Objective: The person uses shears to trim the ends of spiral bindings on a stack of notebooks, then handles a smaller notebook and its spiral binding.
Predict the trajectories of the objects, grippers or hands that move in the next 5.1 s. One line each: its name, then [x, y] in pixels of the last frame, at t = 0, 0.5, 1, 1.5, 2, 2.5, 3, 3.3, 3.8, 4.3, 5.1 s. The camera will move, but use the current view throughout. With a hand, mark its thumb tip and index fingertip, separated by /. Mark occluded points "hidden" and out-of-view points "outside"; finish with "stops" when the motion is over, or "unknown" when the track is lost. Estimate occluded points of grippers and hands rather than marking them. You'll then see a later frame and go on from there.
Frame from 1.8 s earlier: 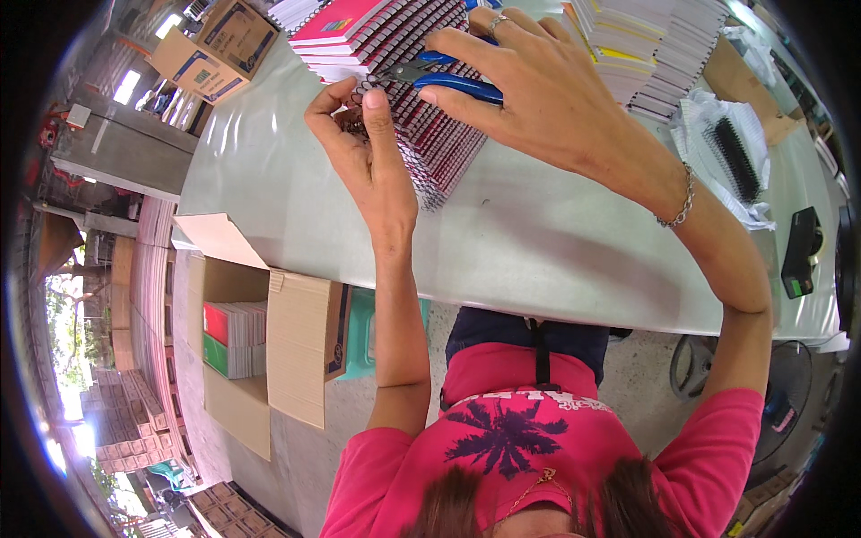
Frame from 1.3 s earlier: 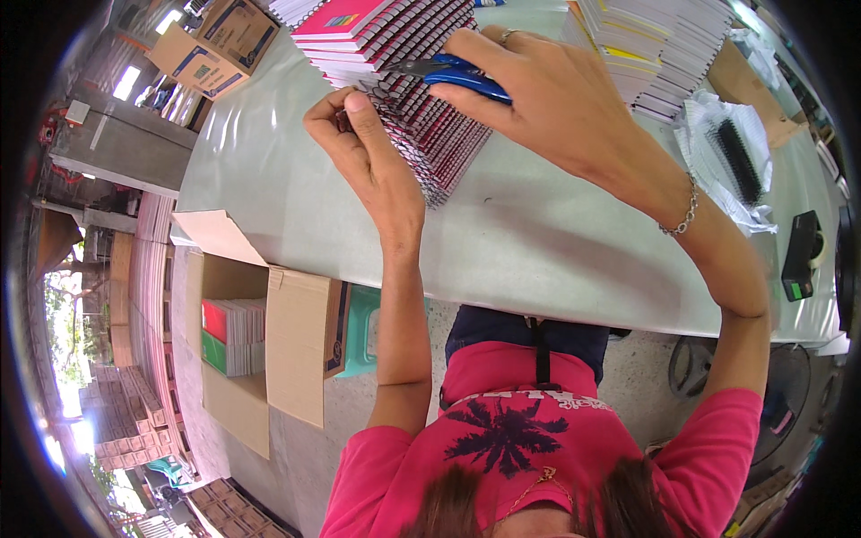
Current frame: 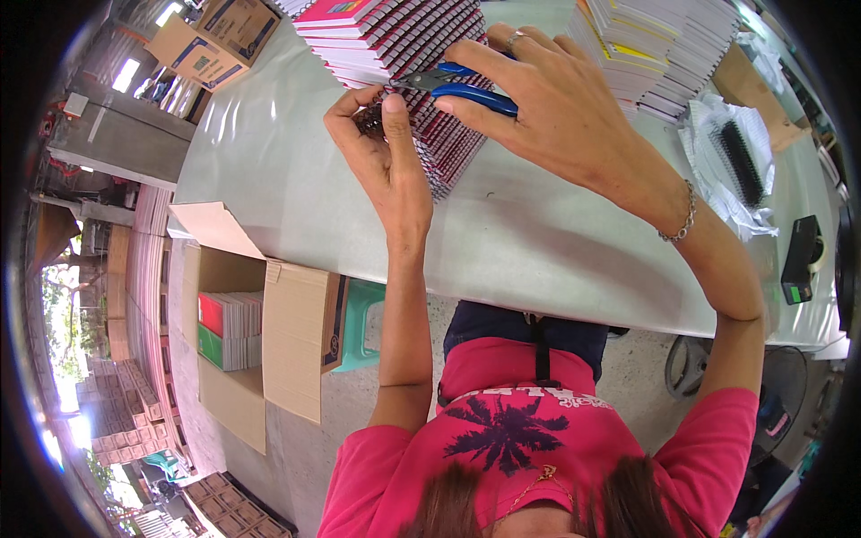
blue-handled cutting shears: [455, 83] [466, 89] [451, 97] [472, 100] [455, 103] [465, 111] [469, 111] [469, 119] [469, 122] [462, 130] [465, 136]
bunch of black spiral binding offcuts: [369, 118] [357, 127] [377, 129] [368, 134] [381, 133] [388, 138] [380, 145] [390, 145] [385, 150] [394, 152] [400, 155]
left hand: [390, 96]/[374, 89] [363, 103]/[355, 96] [396, 105]/[381, 99] [382, 111]/[368, 100] [399, 112]/[387, 107] [410, 122]/[388, 112] [388, 125]/[387, 119] [403, 129]/[390, 116] [392, 132]/[389, 120] [413, 140]/[400, 126] [418, 143]/[403, 130]
right hand: [452, 108]/[461, 60] [463, 113]/[476, 64] [448, 117]/[460, 77] [466, 124]/[478, 74] [454, 126]/[470, 95] [463, 135]/[473, 92] [462, 137]/[476, 100] [466, 142]/[474, 95] [463, 147]/[478, 115] [458, 152]/[469, 110] [462, 156]/[473, 117]

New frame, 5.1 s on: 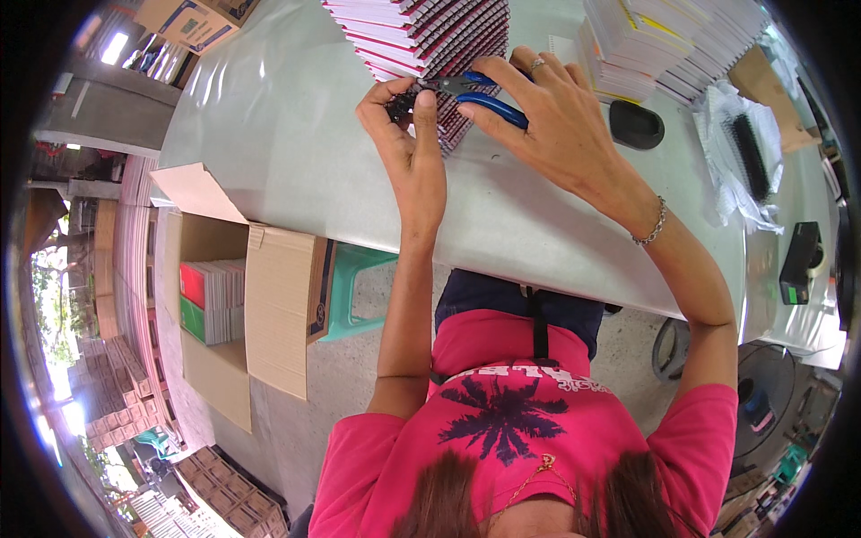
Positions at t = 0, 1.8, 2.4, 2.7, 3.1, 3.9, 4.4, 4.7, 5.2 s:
blue-handled cutting shears: [476, 90] [483, 101] [483, 102] [480, 102] [477, 106] [480, 109] [493, 115] [481, 112] [489, 117]
bunch of black spiral binding offcuts: [401, 108] [410, 115] [408, 116] [408, 118] [409, 120] [412, 126] [406, 132] [413, 133] [405, 135]
left hand: [423, 95]/[405, 82] [433, 105]/[409, 88] [438, 105]/[409, 86] [435, 106]/[413, 90] [431, 106]/[417, 94] [433, 114]/[421, 104] [418, 116]/[407, 103] [435, 119]/[420, 108] [416, 120]/[410, 111]
right hand: [472, 112]/[485, 71] [477, 124]/[491, 82] [480, 122]/[492, 83] [477, 123]/[490, 84] [473, 125]/[494, 100] [475, 128]/[490, 97] [486, 135]/[504, 100] [474, 135]/[490, 99] [478, 139]/[499, 112]

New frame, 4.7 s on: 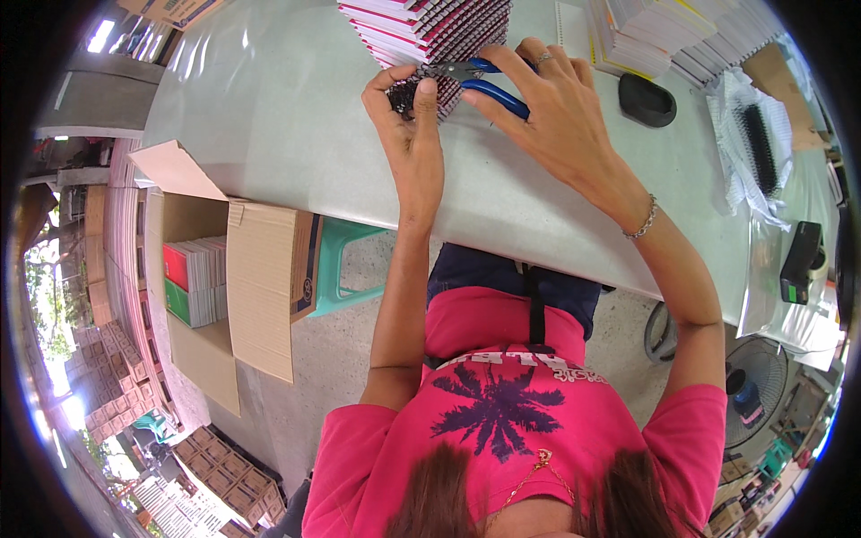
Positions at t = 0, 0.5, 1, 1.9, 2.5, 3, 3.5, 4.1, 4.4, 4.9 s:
blue-handled cutting shears: [479, 75] [489, 81] [476, 82] [475, 90] [486, 95] [478, 98] [481, 100] [480, 100] [479, 104] [488, 103]
bunch of black spiral binding offcuts: [402, 97] [393, 100] [405, 102] [406, 108] [407, 113] [407, 113] [409, 118] [409, 120] [407, 120] [415, 124]
left hand: [427, 82]/[411, 70] [406, 83]/[399, 73] [431, 85]/[416, 73] [433, 92]/[416, 80] [431, 95]/[409, 83] [428, 97]/[416, 87] [441, 102]/[419, 92] [437, 102]/[423, 92] [433, 101]/[421, 94] [441, 106]/[422, 94]
right hand: [471, 99]/[490, 62] [476, 104]/[499, 76] [468, 105]/[489, 73] [468, 110]/[487, 77] [477, 115]/[496, 81] [469, 115]/[489, 92] [472, 121]/[489, 85] [471, 120]/[490, 87] [470, 119]/[489, 96] [479, 124]/[494, 87]

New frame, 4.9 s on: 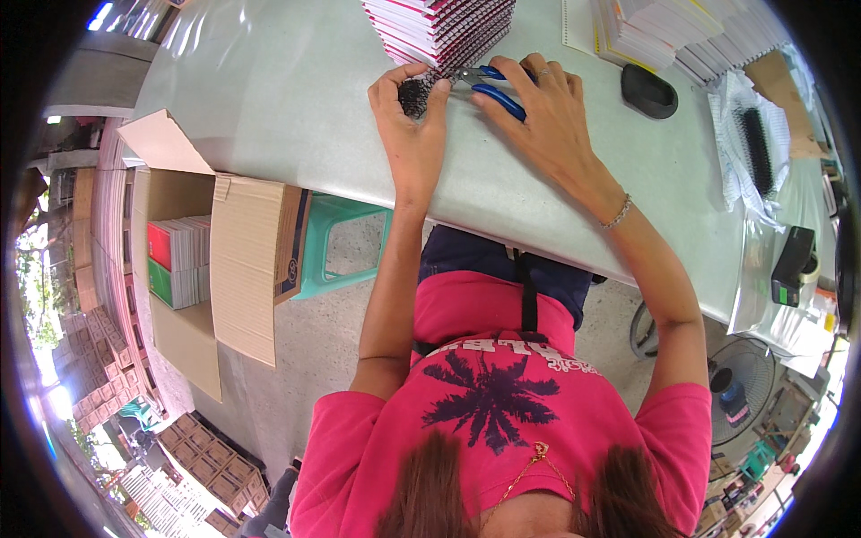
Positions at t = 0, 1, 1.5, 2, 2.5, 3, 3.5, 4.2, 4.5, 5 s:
left hand: [441, 83]/[421, 70] [437, 88]/[415, 74] [442, 90]/[422, 82] [433, 89]/[412, 80] [441, 96]/[421, 82] [437, 97]/[420, 85] [440, 102]/[422, 84] [438, 100]/[421, 90] [436, 97]/[418, 88] [430, 96]/[399, 67]
right hand: [479, 102]/[496, 67] [481, 106]/[497, 73] [474, 106]/[489, 75] [480, 105]/[499, 84] [474, 108]/[489, 78] [472, 108]/[493, 91] [477, 109]/[493, 82] [481, 115]/[502, 94] [477, 113]/[493, 88] [486, 111]/[507, 89]

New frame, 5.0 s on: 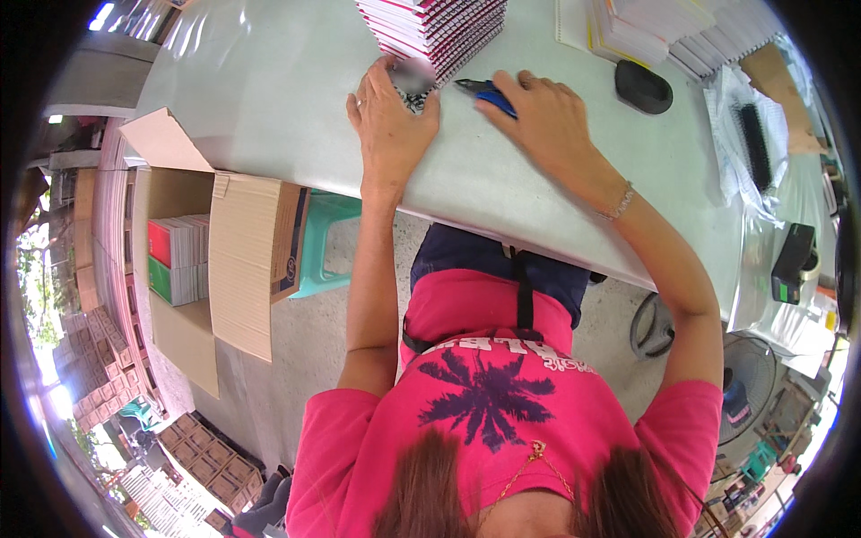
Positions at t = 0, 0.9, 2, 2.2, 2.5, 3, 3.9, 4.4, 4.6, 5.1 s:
blue-handled cutting shears: [490, 93] [558, 97] [558, 97] [558, 97] [558, 97] [557, 100] outside outside outside outside
bunch of black spiral binding offcuts: [414, 98] [477, 143] [607, 283] hidden hidden hidden hidden hidden hidden hidden
left hand: [427, 93]/[396, 65] [426, 125]/[407, 87] [456, 118]/[439, 85] [449, 117]/[432, 90] [339, 88]/[322, 67] unknown
right hand: [482, 108]/[503, 86] [445, 180]/[444, 132] [619, 274]/[611, 273] [630, 296]/[637, 297] [750, 320]/[754, 313] [554, 138]/[579, 83] outside outside outside outside

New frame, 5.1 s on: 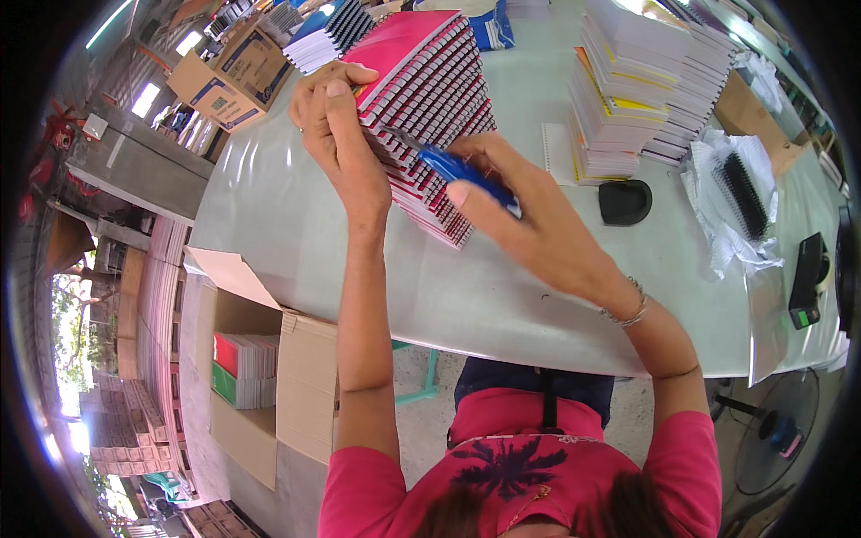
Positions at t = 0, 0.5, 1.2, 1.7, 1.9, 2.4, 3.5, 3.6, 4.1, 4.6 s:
blue-handled cutting shears: [452, 164] [440, 177] [449, 167] [454, 174] [447, 173] [462, 173] [467, 188] [460, 196] [458, 191] [471, 193]
right hand: [454, 202]/[455, 160] [452, 208]/[452, 164] [459, 206]/[470, 145] [463, 212]/[474, 147] [458, 208]/[467, 168] [464, 213]/[483, 148] [466, 221]/[476, 171] [467, 222]/[475, 177] [464, 223]/[478, 166] [475, 225]/[488, 168]

